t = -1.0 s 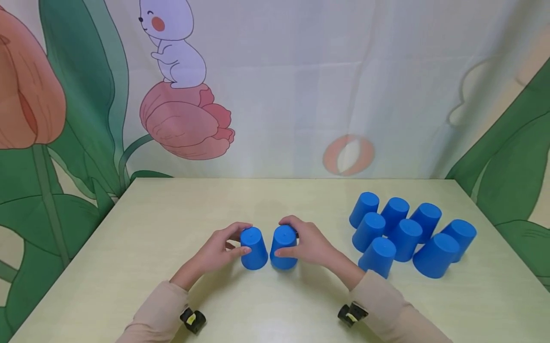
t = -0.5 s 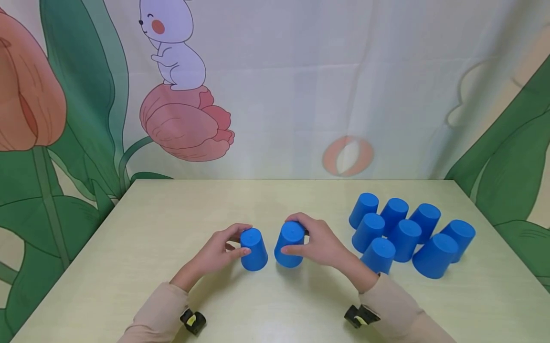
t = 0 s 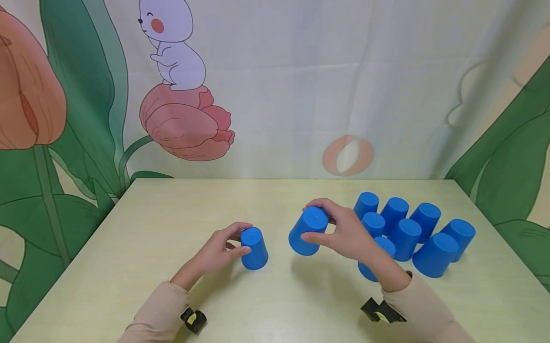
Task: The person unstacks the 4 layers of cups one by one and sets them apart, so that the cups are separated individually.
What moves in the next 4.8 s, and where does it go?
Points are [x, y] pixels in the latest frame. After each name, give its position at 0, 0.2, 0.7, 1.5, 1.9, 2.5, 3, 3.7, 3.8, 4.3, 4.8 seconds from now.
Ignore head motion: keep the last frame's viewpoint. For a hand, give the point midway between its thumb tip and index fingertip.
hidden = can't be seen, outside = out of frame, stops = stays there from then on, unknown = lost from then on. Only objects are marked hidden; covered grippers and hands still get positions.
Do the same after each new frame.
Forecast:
blue plastic cup: [308, 231] [323, 222] [372, 214] [421, 222] [423, 234] [421, 245] [409, 260] stops
blue plastic cup: [253, 249] [253, 249] [253, 249] [253, 249] [253, 249] [253, 249] [255, 246] [270, 253] [277, 254] [321, 262] hidden
left hand: [254, 232] [256, 231] [256, 230] [256, 231] [256, 231] [257, 230] [256, 231] [271, 236] [278, 237] [318, 245] unknown
right hand: [302, 217] [317, 209] [363, 198] [409, 206] [411, 218] [408, 228] [395, 244] [403, 245] [403, 245] unknown

